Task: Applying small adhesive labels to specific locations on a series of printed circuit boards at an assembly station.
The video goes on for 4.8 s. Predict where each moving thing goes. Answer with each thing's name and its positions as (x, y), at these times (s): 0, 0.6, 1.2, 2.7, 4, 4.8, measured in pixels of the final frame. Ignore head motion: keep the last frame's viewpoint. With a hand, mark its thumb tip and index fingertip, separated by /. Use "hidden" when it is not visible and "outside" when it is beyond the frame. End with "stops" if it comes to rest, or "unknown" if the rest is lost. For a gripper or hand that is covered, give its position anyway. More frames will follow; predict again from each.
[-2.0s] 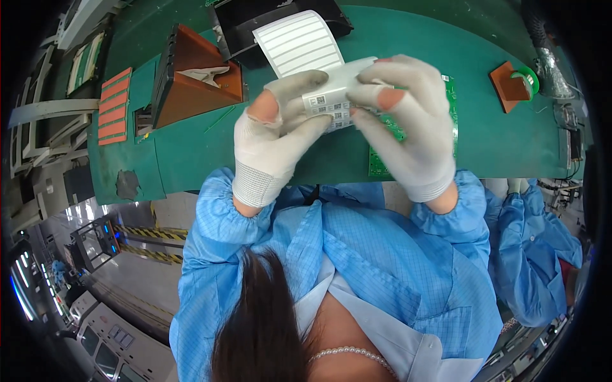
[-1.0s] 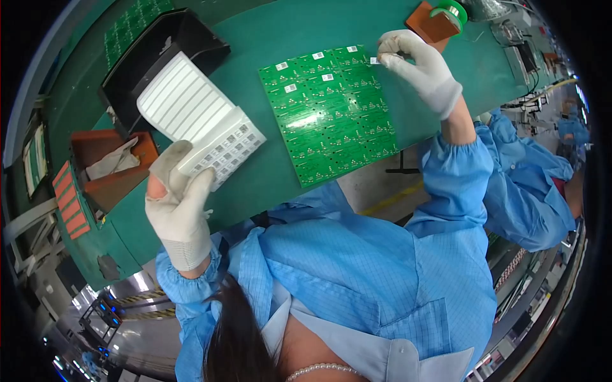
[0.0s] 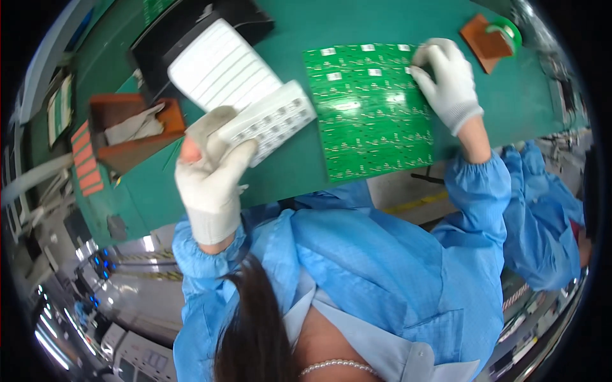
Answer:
white label backing sheet: (241, 91) (241, 98) (238, 97) (234, 106) (240, 106) (234, 106)
small white QR label: hidden hidden (307, 133) (338, 101) stops
left hand: (249, 147)/(225, 113) (281, 157)/(261, 115) (280, 159)/(272, 126) (268, 157)/(256, 129) (268, 162)/(254, 133) (278, 165)/(271, 130)
right hand: (412, 65)/(420, 54) (324, 135)/(310, 94) (322, 132)/(320, 125) (348, 98)/(352, 90) (383, 93)/(386, 89) (298, 154)/(288, 143)

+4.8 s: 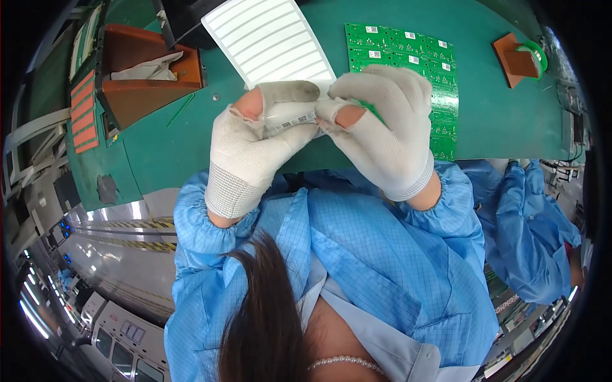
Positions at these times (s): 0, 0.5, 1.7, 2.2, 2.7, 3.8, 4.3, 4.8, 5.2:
white label backing sheet: (275, 57) (276, 60) (283, 61) (283, 58) (282, 61) (283, 69) (284, 68) (280, 64) (291, 71)
small white QR label: (318, 120) (452, 95) stops
small white QR label: hidden hidden hidden hidden (324, 114) (379, 110) stops
small white QR label: hidden hidden hidden hidden hidden hidden hidden (298, 123) (363, 115)
left hand: (313, 130)/(309, 93) (292, 127)/(276, 89) (298, 121)/(295, 94) (304, 129)/(296, 83) (309, 135)/(302, 91) (288, 130)/(274, 89) (293, 131)/(275, 89) (303, 137)/(295, 92) (308, 139)/(294, 93)
right hand: (336, 123)/(332, 107) (465, 98)/(463, 94) (383, 126)/(388, 71) (379, 104)/(380, 67) (340, 124)/(337, 75) (388, 103)/(395, 89) (386, 111)/(389, 91) (318, 132)/(307, 103) (361, 121)/(373, 84)

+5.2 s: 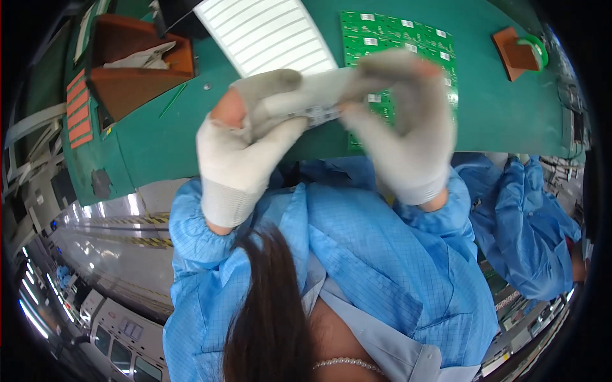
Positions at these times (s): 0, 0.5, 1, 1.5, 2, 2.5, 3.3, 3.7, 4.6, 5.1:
white label backing sheet: (279, 55) (280, 54) (279, 55) (271, 56) (273, 52) (273, 57) (272, 53) (266, 58) (275, 63) (266, 52)
small white QR label: (356, 101) (411, 101) stops
small white QR label: hidden hidden hidden (335, 105) (339, 111) (447, 107) stops
small white QR label: hidden hidden hidden hidden hidden hidden hidden (318, 114) (439, 132) (437, 133)
left hand: (298, 126)/(283, 79) (287, 121)/(269, 80) (286, 118)/(268, 73) (297, 129)/(290, 90) (303, 127)/(298, 96) (283, 119)/(270, 86) (294, 121)/(281, 82) (300, 131)/(294, 92) (284, 127)/(270, 86) (284, 127)/(266, 89)
right hand: (353, 106)/(364, 66) (422, 98)/(428, 82) (426, 98)/(439, 63) (349, 116)/(353, 63) (356, 111)/(349, 73) (459, 107)/(462, 82) (465, 105)/(482, 78) (329, 119)/(321, 90) (449, 132)/(453, 107) (445, 133)/(452, 118)

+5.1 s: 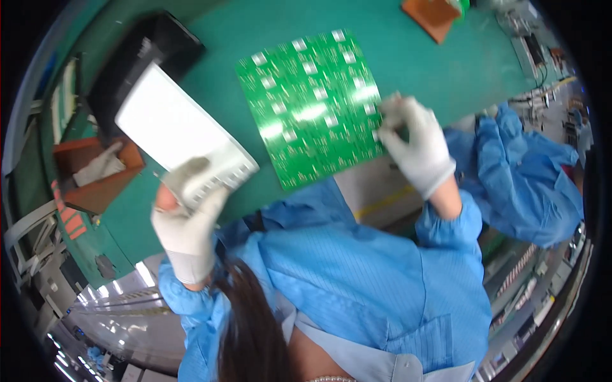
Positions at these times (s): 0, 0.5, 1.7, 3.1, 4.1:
white label backing sheet: (184, 134) (208, 109) (192, 128) (221, 115) (203, 129)
small white QR label: hidden hidden hidden (224, 193) (301, 163)
left hand: (219, 192)/(197, 163) (219, 185)/(193, 151) (216, 194)/(197, 168) (221, 197)/(195, 159) (216, 204)/(188, 170)
right hand: (385, 132)/(386, 114) (330, 140)/(320, 98) (357, 141)/(356, 122) (242, 179)/(215, 143) (312, 159)/(307, 148)

